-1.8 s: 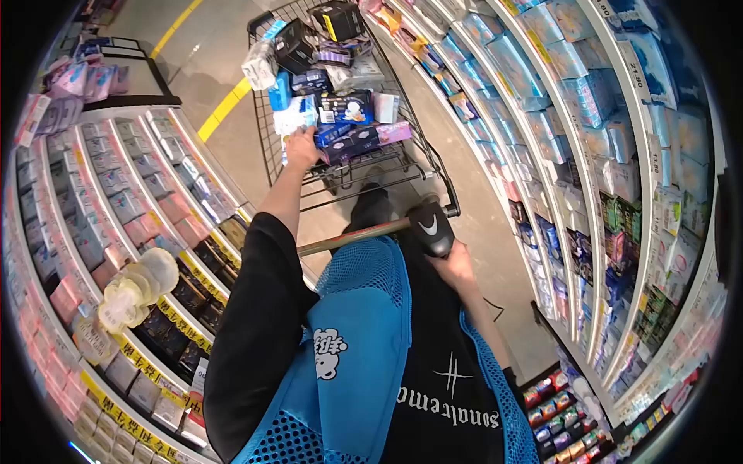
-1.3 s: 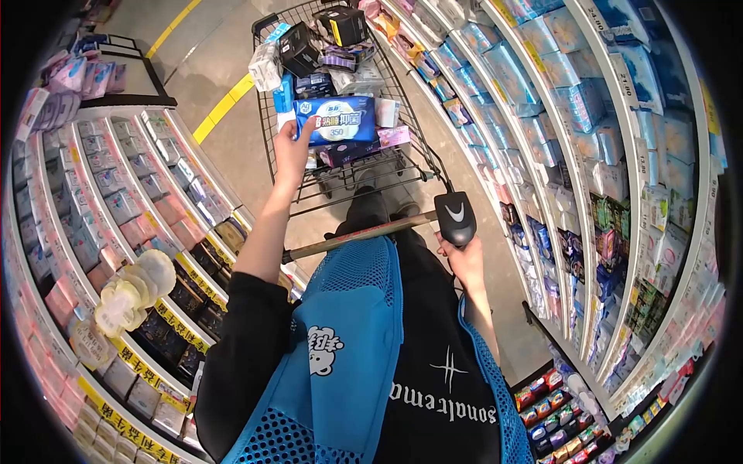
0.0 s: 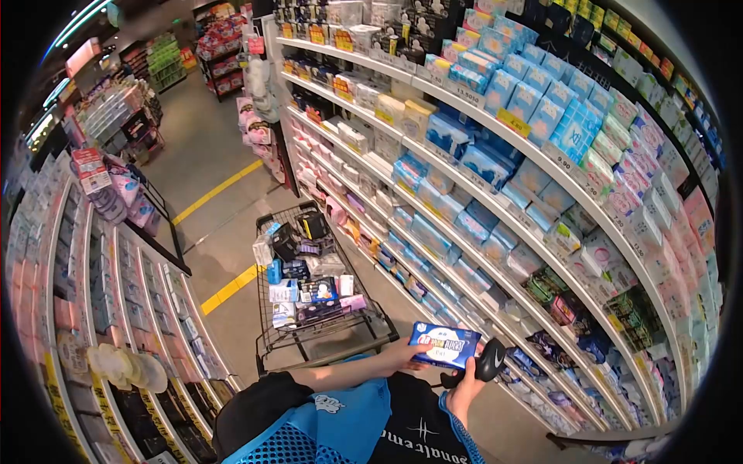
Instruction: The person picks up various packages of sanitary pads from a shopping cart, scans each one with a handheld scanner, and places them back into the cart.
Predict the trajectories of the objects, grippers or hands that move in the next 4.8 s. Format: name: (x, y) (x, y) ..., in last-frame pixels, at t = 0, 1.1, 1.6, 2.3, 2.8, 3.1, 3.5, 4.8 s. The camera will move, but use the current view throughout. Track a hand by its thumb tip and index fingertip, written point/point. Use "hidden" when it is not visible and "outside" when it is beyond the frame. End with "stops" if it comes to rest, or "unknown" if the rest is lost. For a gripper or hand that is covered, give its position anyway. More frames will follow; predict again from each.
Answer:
blue sanitary pad pack: (445, 346) (382, 292) (380, 298) (385, 304) (382, 308) (378, 308) (375, 306) (314, 296)
black handheld barcode scanner: (490, 360) (444, 362) (414, 368) (418, 369) (416, 373) (413, 373) (413, 371) (387, 325)
left hand: (432, 345)/(432, 346) (381, 304)/(400, 311) (380, 308)/(399, 317) (386, 314)/(403, 325) (383, 317)/(401, 327) (382, 317)/(399, 327) (378, 316)/(395, 325) (294, 301)/(302, 303)
right hand: (472, 358)/(478, 353) (420, 370)/(429, 361) (395, 382)/(404, 364) (399, 384)/(410, 363) (399, 388)/(409, 367) (395, 388)/(406, 367) (396, 386)/(405, 366) (378, 340)/(381, 336)

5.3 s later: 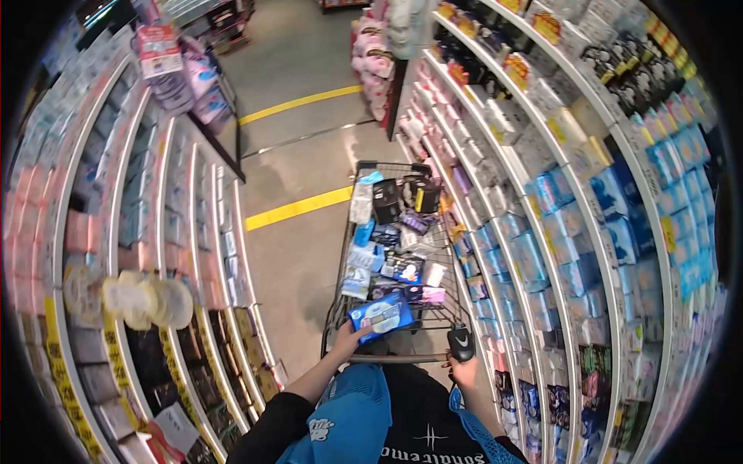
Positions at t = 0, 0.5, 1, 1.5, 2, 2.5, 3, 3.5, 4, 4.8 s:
blue sanitary pad pack: (381, 317) (380, 315) (381, 319) (407, 347) (392, 434) outside outside outside outside outside
black handheld barcode scanner: (461, 342) (456, 341) (455, 341) (456, 345) (426, 353) (434, 365) (457, 388) (467, 408) (465, 376) (458, 326)
black wire shopping cart: (395, 261) (400, 263) (398, 266) (394, 265) (391, 271) (390, 275) (411, 298) (419, 318) (412, 296) (409, 250)
left hand: (370, 327)/(369, 317) (366, 325)/(367, 315) (364, 324)/(365, 319) (380, 361)/(382, 343) (371, 456)/(363, 433) outside outside outside outside outside
right hand: (450, 356)/(448, 352) (447, 356)/(454, 357) (447, 356)/(455, 355) (449, 358)/(450, 358) (419, 370)/(419, 369) (432, 374)/(434, 372) (454, 395)/(454, 394) (465, 414)/(466, 412) (462, 385)/(463, 379) (456, 337)/(455, 337)

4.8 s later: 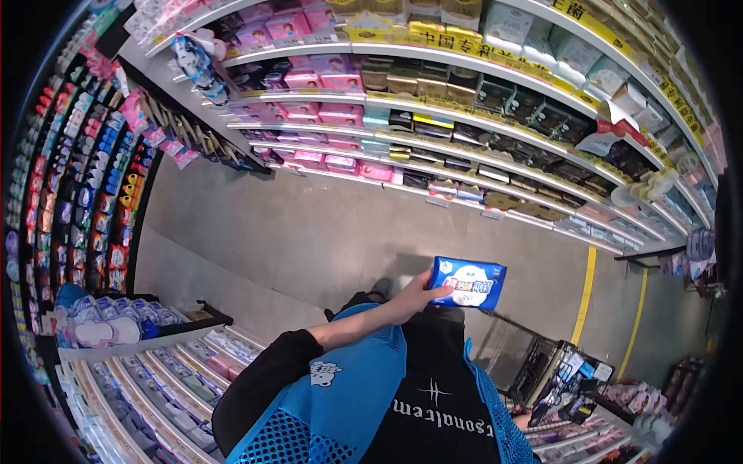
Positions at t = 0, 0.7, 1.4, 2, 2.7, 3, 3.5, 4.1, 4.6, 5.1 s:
blue sanitary pad pack: (467, 283) (515, 302) (578, 369) (583, 389) (612, 365) (600, 374) (554, 387) (539, 379) (523, 372) (516, 360)
black handheld barcode scanner: (539, 412) (541, 417) (538, 414) (542, 415) (555, 406) (527, 373) (478, 329) (444, 327) (433, 314) (435, 314)
left hand: (450, 289)/(451, 276) (505, 301)/(507, 294) (575, 369)/(580, 354) (587, 381)/(590, 376) (619, 355)/(617, 354) (608, 362)/(604, 368) (572, 384)/(564, 386) (555, 379)/(547, 382) (539, 374)/(536, 378) (532, 364)/(525, 367)
right hand: (528, 408)/(524, 406) (532, 410)/(533, 407) (532, 411)/(530, 411) (537, 413)/(537, 412) (555, 397)/(551, 404) (532, 361)/(523, 366) (490, 320)/(478, 318) (456, 321)/(444, 313) (443, 307)/(429, 301) (445, 306)/(432, 302)

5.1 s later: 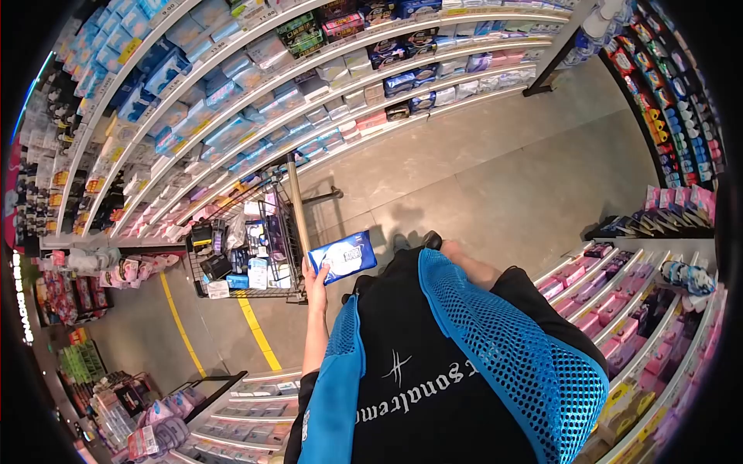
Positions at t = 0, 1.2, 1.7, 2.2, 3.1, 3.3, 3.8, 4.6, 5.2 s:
blue sanitary pad pack: (342, 258) (374, 247) (398, 231) (422, 103) (456, 4) outside (447, 10) outside (413, 2)
black handheld barcode scanner: (432, 240) (516, 213) (524, 212) (522, 167) (528, 123) (530, 120) (530, 124) (537, 136) (538, 131)
black wire shopping cart: (252, 249) (277, 253) (291, 240) (321, 224) stops
left hand: (325, 264)/(324, 255) (361, 255)/(349, 252) (383, 237)/(379, 235) (408, 102)/(404, 104) (445, 0)/(443, 8) outside/(443, 2) (440, 5)/(421, 9) outside outside/(389, 4)
right hand: (432, 254)/(441, 248) (519, 228)/(519, 226) (524, 221)/(526, 221) (524, 175)/(525, 176) (533, 136)/(535, 138) (533, 133)/(535, 136) (532, 137)/(534, 140) stops

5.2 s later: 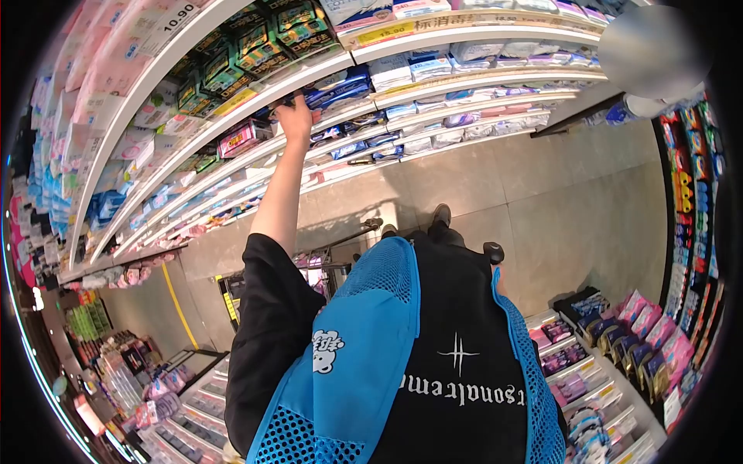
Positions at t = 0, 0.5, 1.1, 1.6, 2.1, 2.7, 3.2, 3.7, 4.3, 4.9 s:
white Kotex pad pack: (257, 344) (257, 344) (257, 344) (257, 344) (248, 339) (265, 356) (346, 345) (458, 316) (508, 312) (518, 311)
black handheld barcode scanner: (493, 252) (486, 228) (431, 180) (425, 233) (439, 252) (478, 251) (468, 249) (526, 277) (564, 282) (573, 284)
black wire shopping cart: (308, 273) (308, 273) (272, 329) (296, 314) (296, 314) (296, 314) (296, 314) (296, 314) (296, 314) (308, 320)
left hand: (300, 89)/(292, 99) (310, 240)/(305, 243) (329, 321)/(331, 323) (270, 352)/(272, 366) (257, 333)/(252, 346) (269, 364)/(270, 368) (359, 366)/(356, 339) (490, 335)/(470, 308) (448, 317)/(416, 289) (367, 312)/(367, 320)
right hand: (480, 265)/(483, 265) (485, 242)/(488, 243) (438, 195)/(443, 196) (432, 247)/(436, 234) (445, 269)/(452, 269) (484, 267)/(491, 261) (465, 269)/(467, 264) (502, 309)/(503, 283) (544, 305)/(546, 279) (556, 303)/(554, 282)

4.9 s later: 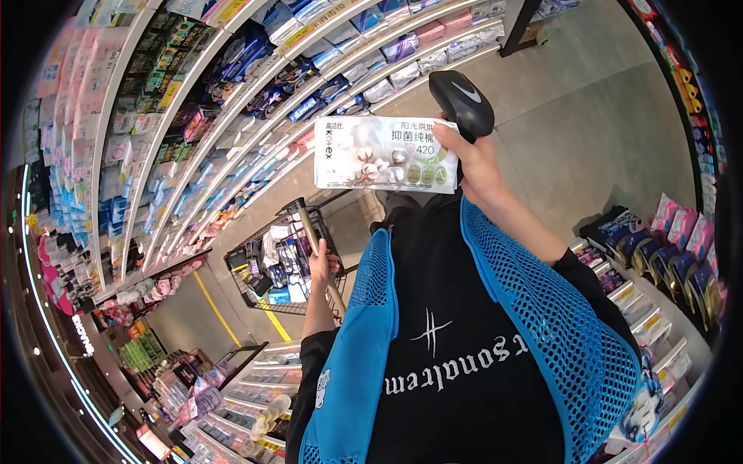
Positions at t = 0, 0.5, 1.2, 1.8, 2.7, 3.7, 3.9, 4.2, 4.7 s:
white Kotex pad pack: (387, 154) (382, 170) (380, 201) (404, 205) (407, 189) (401, 185) (396, 183) (393, 178) (335, 211)
black handheld barcode scanner: (462, 104) (457, 119) (460, 150) (466, 140) (475, 127) (485, 129) (486, 131) (478, 131) (411, 151)
left hand: (321, 240)/(330, 252) (350, 252)/(346, 253) (326, 230)/(321, 221) (350, 216)/(346, 184) (347, 189)/(382, 188) (359, 213)/(330, 167) (378, 221)/(334, 176) (381, 217)/(342, 182) (314, 233)/(328, 217)
right hand: (438, 129)/(439, 113) (435, 142)/(435, 130) (423, 205)/(428, 151) (446, 165)/(443, 139) (455, 144)/(457, 134) (463, 154)/(464, 132) (463, 158)/(464, 130) (448, 168)/(454, 135) (405, 186)/(407, 173)

